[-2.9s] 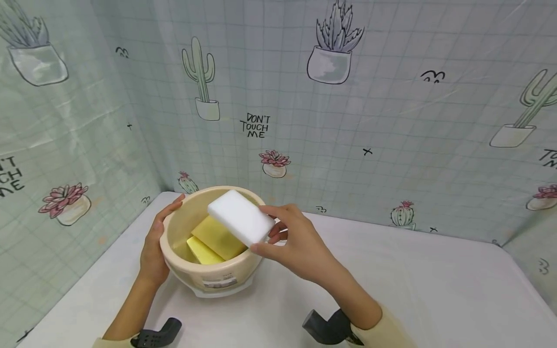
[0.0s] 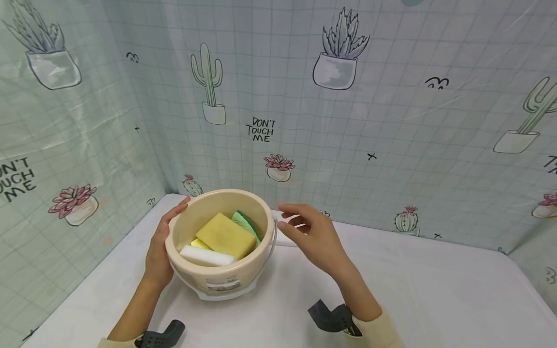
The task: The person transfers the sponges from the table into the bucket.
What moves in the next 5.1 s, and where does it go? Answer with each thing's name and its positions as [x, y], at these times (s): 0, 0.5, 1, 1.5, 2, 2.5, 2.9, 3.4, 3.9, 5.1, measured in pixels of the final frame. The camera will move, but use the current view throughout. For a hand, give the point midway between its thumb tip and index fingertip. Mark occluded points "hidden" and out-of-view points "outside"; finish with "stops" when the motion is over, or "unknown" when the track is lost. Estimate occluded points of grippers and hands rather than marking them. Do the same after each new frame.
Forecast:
white rectangular sponge: [285, 232] [285, 232] [285, 232] [285, 232] [291, 233] [292, 233] [292, 233] [293, 230] [293, 219] [272, 194]
right hand: [277, 217] [292, 219] [294, 228] [294, 232] [294, 236] [297, 239] [299, 239] [296, 237] [297, 228] [285, 204]

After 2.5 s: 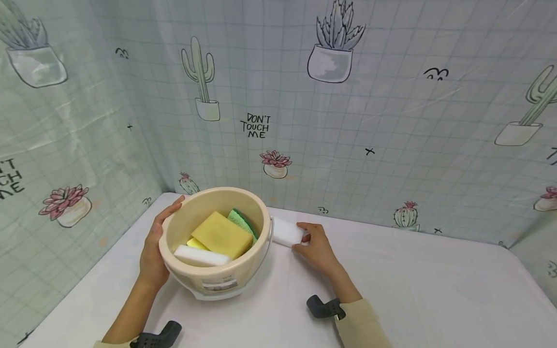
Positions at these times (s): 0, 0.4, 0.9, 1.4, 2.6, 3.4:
white rectangular sponge: [286, 232] [287, 232] [288, 229] [286, 219] [263, 194] hidden
right hand: [295, 237] [296, 237] [294, 235] [294, 225] [281, 202] unknown

